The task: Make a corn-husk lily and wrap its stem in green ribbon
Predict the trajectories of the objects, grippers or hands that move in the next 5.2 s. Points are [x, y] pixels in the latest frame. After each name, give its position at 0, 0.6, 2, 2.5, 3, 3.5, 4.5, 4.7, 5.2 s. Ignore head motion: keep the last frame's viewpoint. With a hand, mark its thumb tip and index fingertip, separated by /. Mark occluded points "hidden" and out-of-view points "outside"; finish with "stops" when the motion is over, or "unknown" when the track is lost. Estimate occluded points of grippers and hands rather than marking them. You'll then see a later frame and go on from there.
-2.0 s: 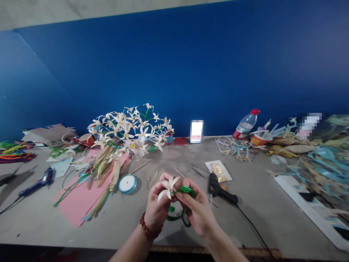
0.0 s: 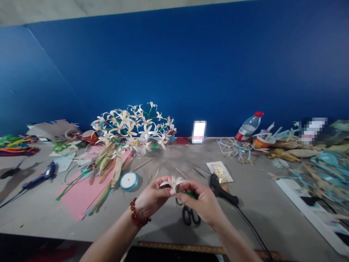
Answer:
green ribbon strip: [189, 195] [189, 198] [186, 192] [186, 195] [187, 198] [188, 200] [188, 198] [188, 199] [178, 199]
left hand: [176, 192]/[173, 187] [175, 192]/[173, 185] [171, 185]/[169, 182] [172, 186]/[173, 181] [174, 189]/[176, 188] [172, 191]/[174, 185] [172, 192]/[174, 186] [171, 193]/[174, 188] [169, 189]/[170, 191]
right hand: [176, 195]/[178, 192] [178, 195]/[177, 198] [177, 189]/[178, 193] [176, 192]/[184, 192] [176, 195]/[176, 195] [174, 195]/[176, 198] [175, 194]/[179, 200] [176, 197]/[176, 202] [186, 199]/[182, 209]

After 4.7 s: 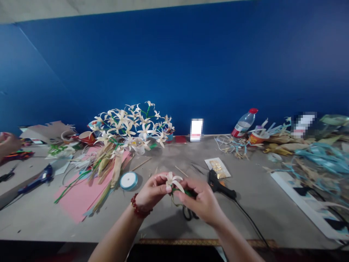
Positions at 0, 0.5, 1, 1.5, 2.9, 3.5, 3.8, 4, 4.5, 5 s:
white corn-husk lily: [173, 181] [168, 178] [161, 196] [162, 204] [171, 183] [175, 187] [176, 185] [175, 184] [175, 181] [175, 181]
green ribbon strip: [188, 194] [178, 194] [175, 216] [177, 228] [161, 233] [168, 214] [166, 214] [159, 222] [158, 225] [167, 233]
left hand: [172, 189]/[175, 184] [169, 185]/[170, 187] [167, 205]/[161, 199] [170, 211]/[162, 203] [175, 188]/[174, 187] [178, 193]/[178, 193] [180, 191]/[178, 191] [179, 189]/[178, 192] [178, 188]/[175, 190] [176, 188]/[172, 190]
right hand: [176, 192]/[177, 197] [186, 193]/[183, 203] [171, 202]/[171, 208] [172, 210]/[174, 216] [185, 190]/[180, 192] [180, 194]/[180, 190] [179, 192]/[180, 189] [178, 189]/[179, 187] [179, 188]/[177, 188] [180, 191]/[177, 190]

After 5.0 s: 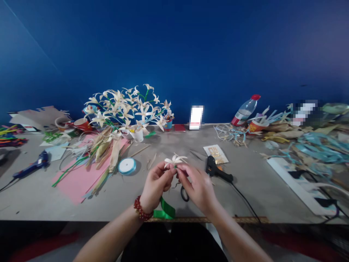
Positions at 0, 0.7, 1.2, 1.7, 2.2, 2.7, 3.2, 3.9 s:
green ribbon strip: [166, 209] [171, 205] [172, 204] [172, 205] [172, 206] [171, 206] [174, 202] [171, 204]
right hand: [180, 171]/[176, 170] [182, 174]/[178, 173] [183, 173]/[179, 171] [182, 173]/[178, 171] [182, 173]/[177, 173] [182, 174]/[179, 173] [183, 173]/[181, 176] [183, 166]/[184, 166]

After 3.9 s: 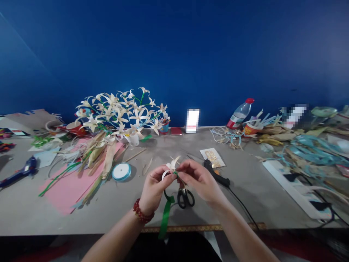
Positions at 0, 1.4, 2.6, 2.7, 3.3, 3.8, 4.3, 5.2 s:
white corn-husk lily: [172, 167] [175, 167] [169, 163] [170, 164] [170, 167] [169, 167] [169, 170] [163, 180]
green ribbon strip: [166, 215] [160, 211] [170, 194] [169, 195] [167, 197] [166, 204] [166, 198] [153, 224]
left hand: [175, 175]/[173, 175] [176, 172]/[175, 173] [174, 169]/[171, 172] [173, 170]/[172, 171] [173, 172]/[172, 173] [171, 174]/[172, 171] [170, 176]/[170, 173] [166, 184]/[167, 174]
right hand: [179, 173]/[179, 172] [178, 172]/[180, 171] [180, 174]/[178, 179] [180, 173]/[178, 175] [176, 172]/[175, 174] [178, 173]/[175, 175] [176, 177]/[174, 177] [171, 182]/[174, 182]

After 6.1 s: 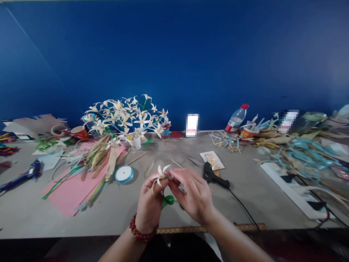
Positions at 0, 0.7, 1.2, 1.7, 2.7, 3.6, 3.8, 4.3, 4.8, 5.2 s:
white corn-husk lily: [162, 175] [166, 172] [167, 168] [165, 166] [166, 167] [165, 175] [164, 175] [165, 181] [166, 184] [167, 181]
green ribbon strip: [168, 200] [169, 202] [165, 205] [170, 197] [171, 200] [172, 202] [174, 205] [188, 213] [193, 214] [180, 208]
left hand: [167, 180]/[167, 177] [172, 175]/[170, 179] [172, 170]/[172, 167] [169, 168]/[167, 168] [171, 171]/[168, 171] [171, 178]/[167, 179] [172, 180]/[170, 182] [172, 184]/[172, 186] [174, 186]/[174, 188] [175, 186]/[173, 184]
right hand: [172, 182]/[167, 172] [178, 182]/[177, 185] [174, 178]/[172, 174] [178, 184]/[169, 179] [181, 187]/[173, 188] [181, 187]/[174, 186] [183, 189]/[176, 189] [181, 188]/[181, 188] stops

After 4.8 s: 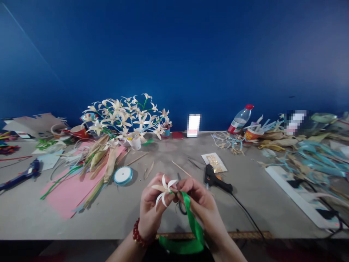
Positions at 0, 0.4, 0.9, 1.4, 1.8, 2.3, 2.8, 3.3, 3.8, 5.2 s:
green ribbon strip: [194, 224] [180, 217] [198, 223] [201, 216] [181, 211] [200, 220] [178, 217] [185, 223] [182, 216] [178, 217]
right hand: [180, 196]/[185, 195] [182, 196]/[183, 196] [183, 193]/[188, 195] [179, 191]/[184, 192] [180, 195]/[183, 197] [181, 191]/[185, 193] [182, 196]/[181, 196] [182, 193]/[181, 195] [180, 190]/[182, 193] [180, 190]/[180, 190]

